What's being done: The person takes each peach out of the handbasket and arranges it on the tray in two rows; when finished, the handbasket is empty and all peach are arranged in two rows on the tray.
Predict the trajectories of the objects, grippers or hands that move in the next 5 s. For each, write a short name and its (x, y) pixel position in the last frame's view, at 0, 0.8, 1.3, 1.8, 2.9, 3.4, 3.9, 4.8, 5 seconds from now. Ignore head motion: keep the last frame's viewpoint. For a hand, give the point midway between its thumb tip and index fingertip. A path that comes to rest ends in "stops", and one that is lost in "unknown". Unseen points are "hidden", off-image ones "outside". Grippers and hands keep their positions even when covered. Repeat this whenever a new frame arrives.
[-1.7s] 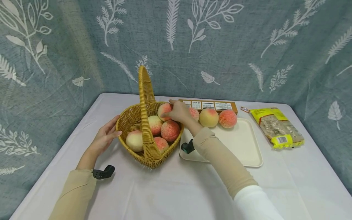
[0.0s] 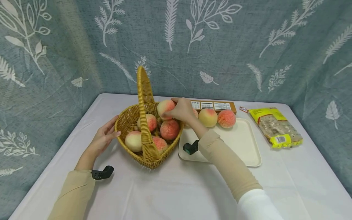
pale cream and pink peach: (166, 109) (178, 105) (189, 105) (201, 110) (230, 115) (240, 114) (248, 115) (246, 121) (245, 121)
right hand: (160, 107) (171, 103) (182, 103) (193, 107) (223, 112) (233, 111) (241, 112) (239, 118) (238, 117)

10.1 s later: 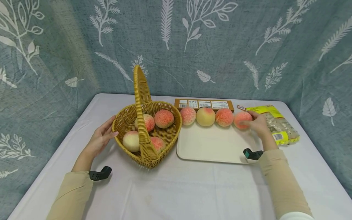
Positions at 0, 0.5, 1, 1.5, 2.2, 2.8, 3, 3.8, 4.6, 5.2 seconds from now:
yellow and pink peach: (145, 123) (145, 123) (145, 123) (145, 123) (145, 123) (145, 123) (145, 123) (143, 124) (142, 124) (141, 116)
right hand: (235, 115) (234, 114) (236, 109) (209, 101) (159, 103) (142, 117) (140, 121) (141, 125) (133, 124) (137, 118)

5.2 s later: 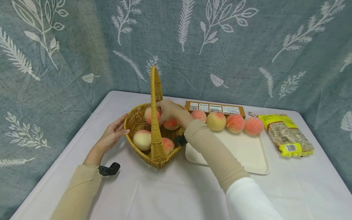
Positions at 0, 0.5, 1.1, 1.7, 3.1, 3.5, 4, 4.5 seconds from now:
yellow and pink peach: (153, 116) (163, 102) (186, 103) (208, 113) (204, 136) stops
right hand: (149, 117) (157, 102) (181, 102) (202, 111) (197, 132) (196, 130) stops

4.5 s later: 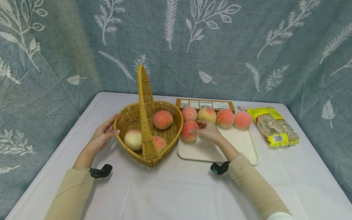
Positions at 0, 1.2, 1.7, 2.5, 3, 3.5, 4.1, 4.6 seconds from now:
reddish pink peach: (163, 120) (163, 120) (163, 120) (162, 120) (161, 121) (160, 116) (177, 102) (203, 101)
right hand: (185, 126) (173, 111) (157, 111) (155, 120) (156, 120) (157, 116) (173, 101) (199, 100)

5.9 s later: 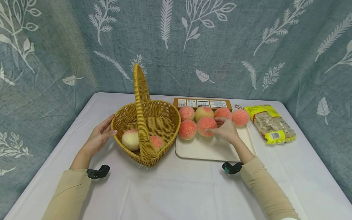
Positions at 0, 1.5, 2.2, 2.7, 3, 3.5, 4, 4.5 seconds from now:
right hand: (202, 124) (199, 130) (202, 129) (202, 128) (203, 126) (190, 116) (156, 118) (142, 132)

